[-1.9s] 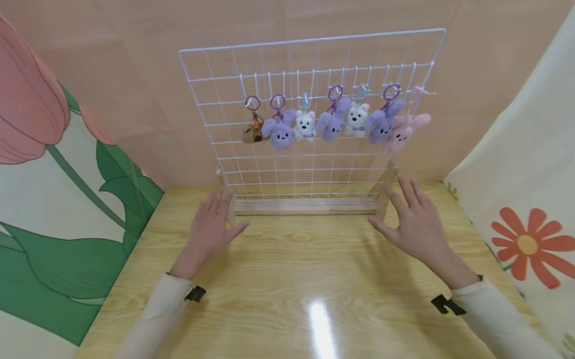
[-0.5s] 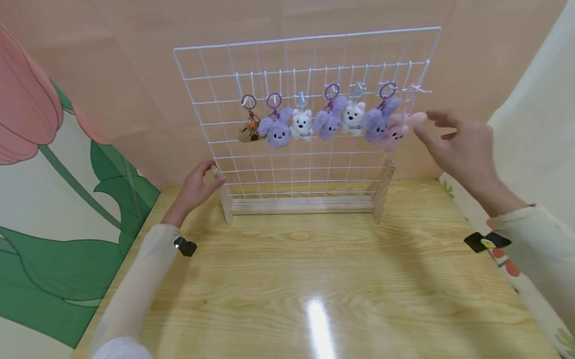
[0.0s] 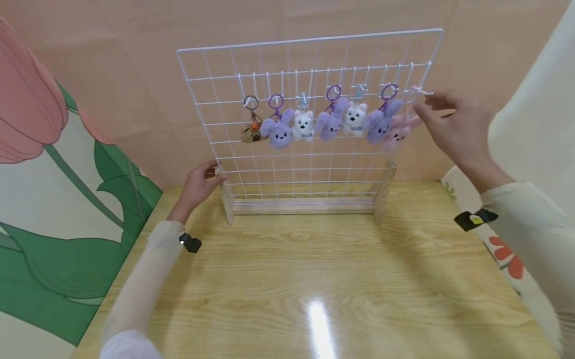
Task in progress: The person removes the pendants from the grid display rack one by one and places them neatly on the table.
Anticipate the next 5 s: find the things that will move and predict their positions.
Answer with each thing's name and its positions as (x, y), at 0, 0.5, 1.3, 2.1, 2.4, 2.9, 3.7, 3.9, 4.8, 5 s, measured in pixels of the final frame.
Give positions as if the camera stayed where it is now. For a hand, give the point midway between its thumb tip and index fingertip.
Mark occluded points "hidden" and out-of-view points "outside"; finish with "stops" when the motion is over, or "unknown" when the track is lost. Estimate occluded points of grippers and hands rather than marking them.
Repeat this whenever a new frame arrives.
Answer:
pink plush bunny pendant: (399, 132) (398, 131) (400, 133) (406, 136) (413, 138) (418, 150) (417, 197) (414, 207) (421, 241) (422, 248)
right hand: (431, 101) (425, 97) (430, 91) (442, 94) (446, 93) (453, 107) (445, 165) (442, 181) (450, 221) (450, 229)

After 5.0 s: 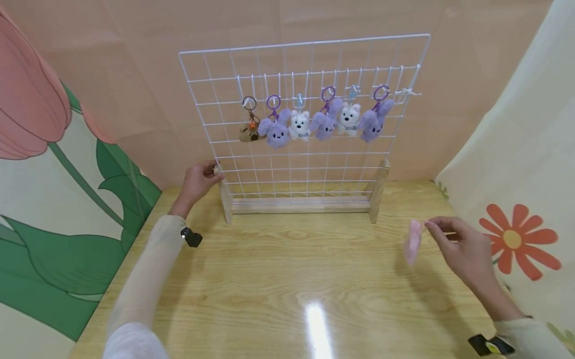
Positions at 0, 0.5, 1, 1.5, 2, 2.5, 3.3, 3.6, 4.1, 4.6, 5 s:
pink plush bunny pendant: (413, 242) (411, 260) (399, 258) (391, 258) (385, 259) stops
right hand: (440, 225) (435, 240) (420, 236) (403, 233) (394, 235) (388, 240) (394, 210) (398, 188) (407, 145) (405, 114) (401, 100)

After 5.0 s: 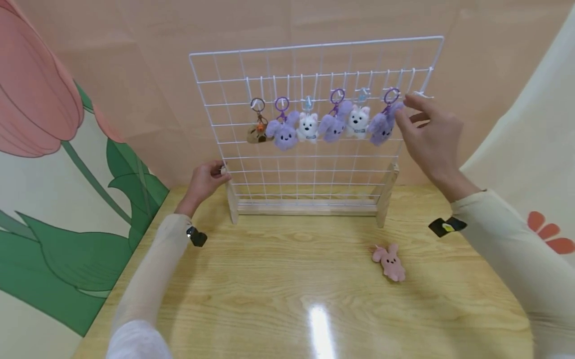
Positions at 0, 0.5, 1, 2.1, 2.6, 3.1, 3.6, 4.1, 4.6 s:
purple plush bunny pendant: (382, 127) (382, 128) (382, 128) (380, 128) (384, 131) (385, 138) (383, 161) (378, 186) (374, 206)
right hand: (412, 102) (404, 93) (405, 92) (407, 94) (413, 95) (416, 103) (411, 129) (405, 158) (398, 185)

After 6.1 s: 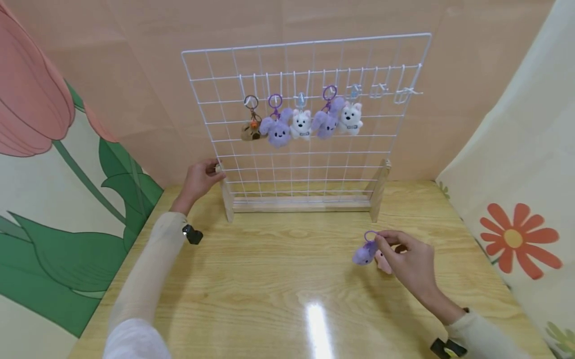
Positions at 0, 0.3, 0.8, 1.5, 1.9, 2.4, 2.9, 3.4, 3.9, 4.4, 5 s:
purple plush bunny pendant: (365, 254) (365, 264) (360, 268) (356, 260) stops
right hand: (388, 239) (387, 248) (381, 248) (376, 238) (373, 235) (369, 237) (368, 239) (373, 226) (375, 202) (378, 166) (376, 125)

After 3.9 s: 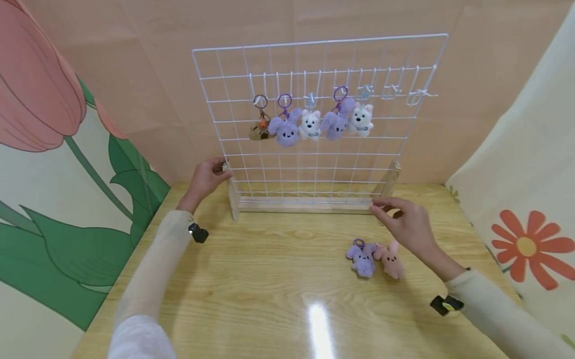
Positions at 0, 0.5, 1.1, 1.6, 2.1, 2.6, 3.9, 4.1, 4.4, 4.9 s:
white plush dog pendant: (361, 120) (361, 120) (361, 120) (361, 120) (360, 119) (359, 120) (363, 123) (364, 125) (362, 129) (359, 144)
right hand: (383, 206) (388, 169) (387, 127) (380, 106) (374, 99) (374, 96) (382, 99) (384, 101) (383, 104) (380, 121)

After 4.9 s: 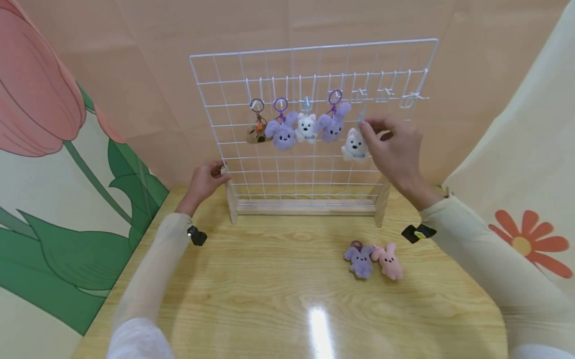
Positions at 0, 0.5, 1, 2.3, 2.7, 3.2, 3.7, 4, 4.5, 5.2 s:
white plush dog pendant: (354, 146) (349, 162) (344, 178) (335, 217) (333, 228) (334, 245) (334, 265) (333, 273) (333, 271) (331, 266)
right hand: (373, 123) (367, 143) (361, 162) (351, 205) (348, 216) (348, 234) (348, 254) (347, 264) (345, 258) (341, 250)

